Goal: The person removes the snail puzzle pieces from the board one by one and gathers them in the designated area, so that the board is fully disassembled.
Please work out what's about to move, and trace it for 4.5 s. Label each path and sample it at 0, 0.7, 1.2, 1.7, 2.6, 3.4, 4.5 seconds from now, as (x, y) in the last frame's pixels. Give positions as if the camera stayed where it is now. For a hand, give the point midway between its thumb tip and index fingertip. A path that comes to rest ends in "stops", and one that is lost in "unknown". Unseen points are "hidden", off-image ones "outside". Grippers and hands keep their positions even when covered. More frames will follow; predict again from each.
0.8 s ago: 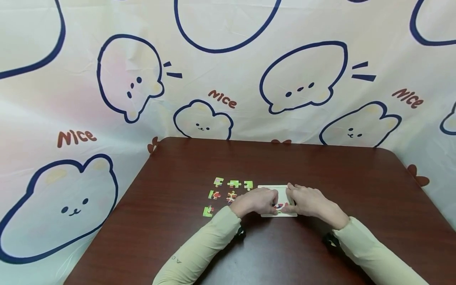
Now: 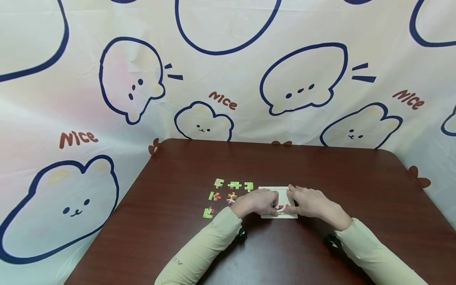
purple, red and green puzzle piece: (279, 209) (279, 209) (280, 208) (273, 206) (239, 206) (230, 217) (227, 215)
left hand: (271, 211) (272, 210) (272, 209) (265, 203) (233, 203) (223, 214) (234, 204)

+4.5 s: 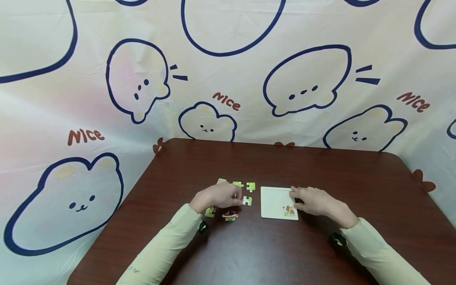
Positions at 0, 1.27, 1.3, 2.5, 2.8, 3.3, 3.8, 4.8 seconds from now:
green and orange corner puzzle piece: (289, 211) (289, 211) (289, 211) (290, 211) (290, 210) (290, 211) (281, 209) (249, 217)
left hand: (235, 204) (281, 205) (282, 205) (282, 211) (281, 211) (285, 205) (276, 202) (246, 213)

